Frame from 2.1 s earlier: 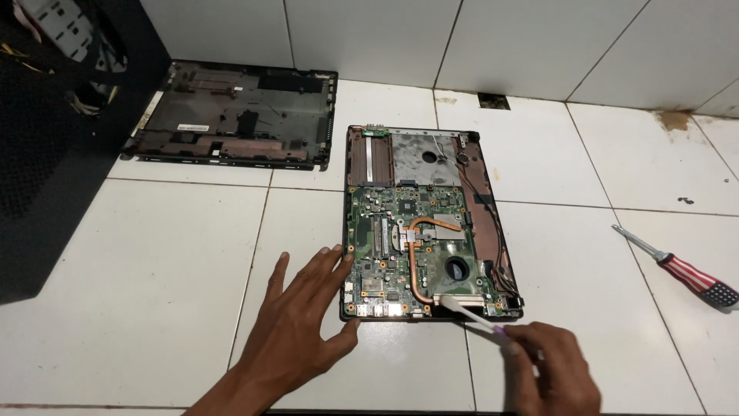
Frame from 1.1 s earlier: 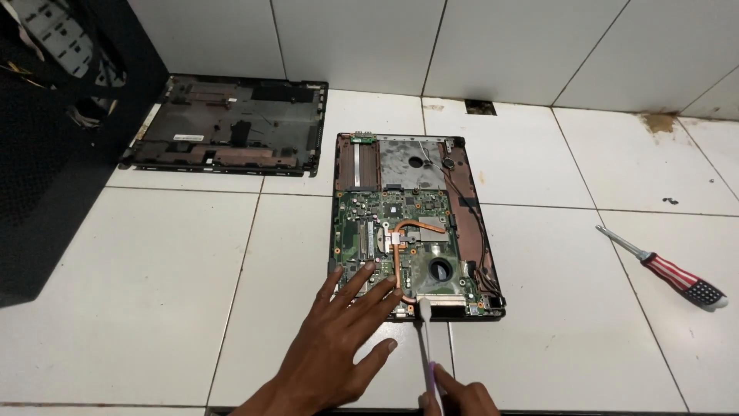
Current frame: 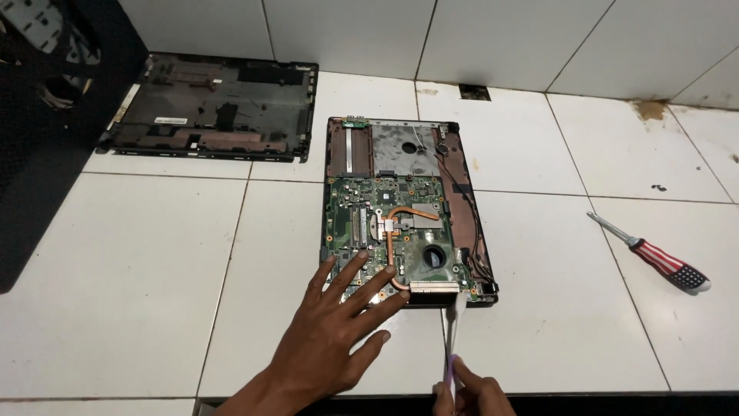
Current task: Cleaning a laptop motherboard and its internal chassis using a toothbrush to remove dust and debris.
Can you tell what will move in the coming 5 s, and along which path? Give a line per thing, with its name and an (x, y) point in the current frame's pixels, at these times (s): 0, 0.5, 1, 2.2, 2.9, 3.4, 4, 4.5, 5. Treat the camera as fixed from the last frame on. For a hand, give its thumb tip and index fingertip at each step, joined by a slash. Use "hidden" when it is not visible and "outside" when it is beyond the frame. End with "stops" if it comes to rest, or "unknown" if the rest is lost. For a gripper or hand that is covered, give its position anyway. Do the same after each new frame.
white and purple toothbrush: (451, 349) (462, 346) (494, 325) (493, 334) (505, 330) (497, 328) (470, 324) (474, 336) (477, 346)
right hand: (442, 384)/(458, 370) (491, 385)/(475, 353) (507, 349)/(507, 335) (513, 357)/(509, 339) (526, 350)/(529, 339) (510, 360)/(512, 342) (471, 377)/(477, 331) unknown

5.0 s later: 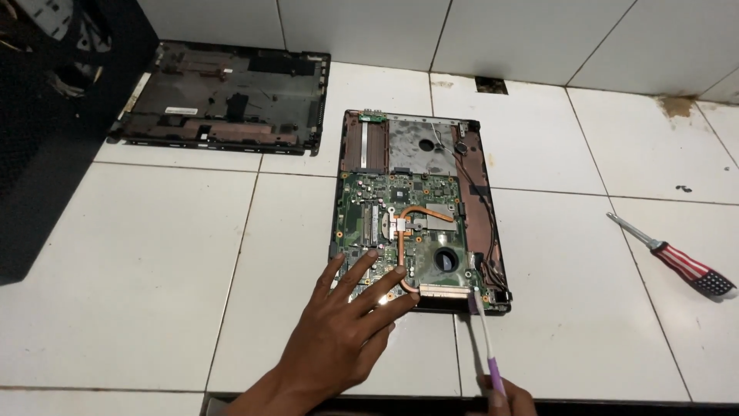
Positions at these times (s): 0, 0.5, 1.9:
white and purple toothbrush: (488, 350) (445, 344) (503, 330)
right hand: (495, 395)/(486, 382) (448, 402)/(450, 347) (522, 395)/(511, 332)

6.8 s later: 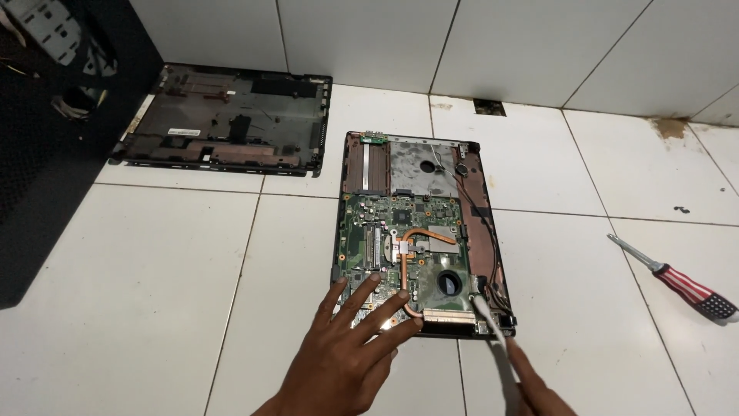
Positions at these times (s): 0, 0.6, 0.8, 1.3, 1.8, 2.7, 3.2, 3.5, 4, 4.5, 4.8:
white and purple toothbrush: (505, 343) (488, 326) (504, 290) (450, 275) (446, 308) (399, 320) (388, 355) (375, 354) (356, 312) (377, 348) (405, 332)
left hand: (388, 355)/(415, 323) (386, 355)/(415, 324) (387, 353)/(414, 324) (390, 350)/(414, 321) (363, 320)/(381, 293) (338, 302)/(347, 259) (321, 296)/(343, 261) (319, 291)/(341, 262) (313, 292)/(340, 260) stops
right hand: (512, 395)/(511, 342) (521, 370)/(503, 328) (521, 349)/(504, 304) (469, 337)/(457, 294) (476, 366)/(455, 319) (421, 375)/(411, 337) (396, 353)/(395, 369) (381, 394)/(380, 357) (367, 382)/(361, 327) (385, 388)/(380, 354) (428, 385)/(409, 343)

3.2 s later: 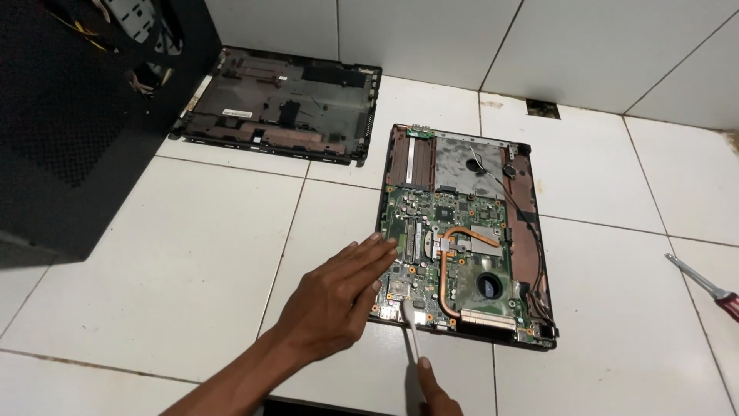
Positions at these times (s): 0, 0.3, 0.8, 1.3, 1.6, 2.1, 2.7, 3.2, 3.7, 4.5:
white and purple toothbrush: (417, 352) (405, 350) (393, 305) (410, 344) (440, 333) (452, 350) (450, 350) (463, 347) (468, 354) (549, 347)
opened laptop with exposed motherboard: (462, 229) (462, 229) (462, 229) (462, 229) (462, 229) (462, 229) (462, 229) (461, 226) (480, 267) (480, 264)
left hand: (367, 286)/(392, 254) (366, 280)/(390, 254) (359, 281)/(388, 252) (359, 280)/(385, 250) (359, 282)/(386, 253) (359, 284)/(386, 257) (360, 285)/(388, 256) (361, 291)/(391, 264) (406, 369)/(447, 368) (425, 349)/(427, 316)
right hand: (427, 352)/(422, 368) (408, 390)/(410, 354) (398, 377)/(397, 321) (416, 385)/(413, 351) (459, 389)/(443, 344) (471, 400)/(453, 354) (488, 398)/(458, 354) (475, 368)/(471, 374) (453, 400)/(463, 364) (559, 398)/(564, 354)

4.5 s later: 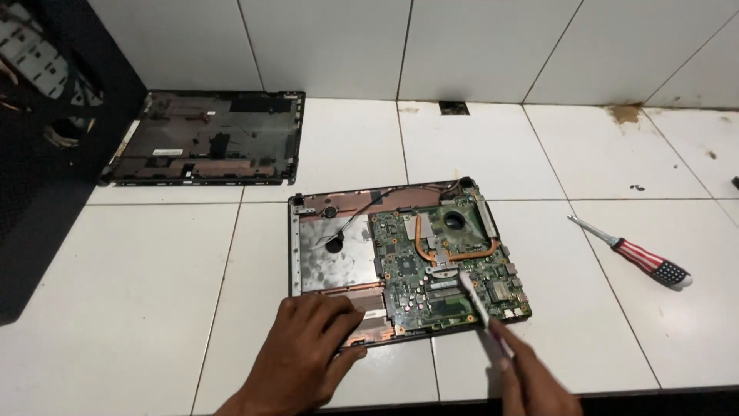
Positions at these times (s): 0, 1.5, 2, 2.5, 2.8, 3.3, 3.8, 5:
white and purple toothbrush: (487, 322) (422, 340) (480, 339) (449, 346) (437, 324) (421, 350) (498, 335) (444, 320)
left hand: (363, 349)/(359, 318) (354, 343)/(353, 310) (357, 341)/(355, 308) (357, 339)/(354, 303) (361, 339)/(359, 306) (359, 343)/(356, 311) (356, 343)/(354, 307) (357, 339)/(355, 305)
right hand: (502, 368)/(501, 326) (437, 398)/(429, 359) (504, 399)/(488, 349) (456, 404)/(455, 352) (445, 384)/(446, 332) (427, 402)/(424, 353) (518, 375)/(506, 367) (457, 359)/(442, 360)

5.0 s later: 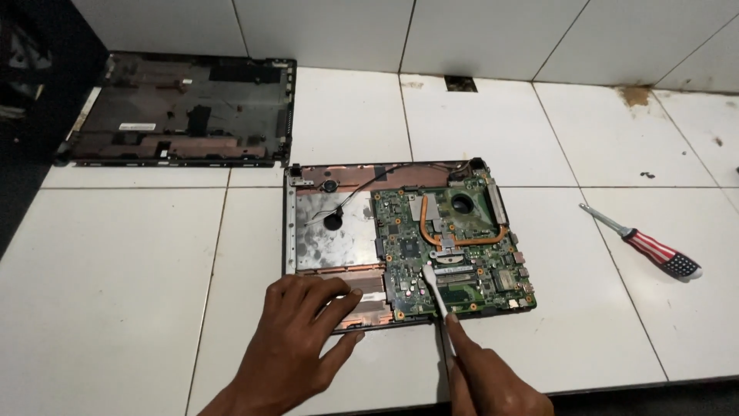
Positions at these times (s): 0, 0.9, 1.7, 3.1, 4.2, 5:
white and purple toothbrush: (443, 310) (469, 331) (419, 340) (318, 323) (506, 340) (500, 329)
left hand: (358, 336)/(357, 300) (352, 338)/(350, 300) (353, 337)/(353, 303) (278, 348)/(272, 308) (318, 341)/(302, 273) (324, 341)/(307, 271)
right hand: (456, 350)/(441, 351) (499, 363)/(481, 335) (440, 356)/(432, 345) (341, 379)/(326, 343) (507, 391)/(503, 355) (506, 374)/(508, 339)

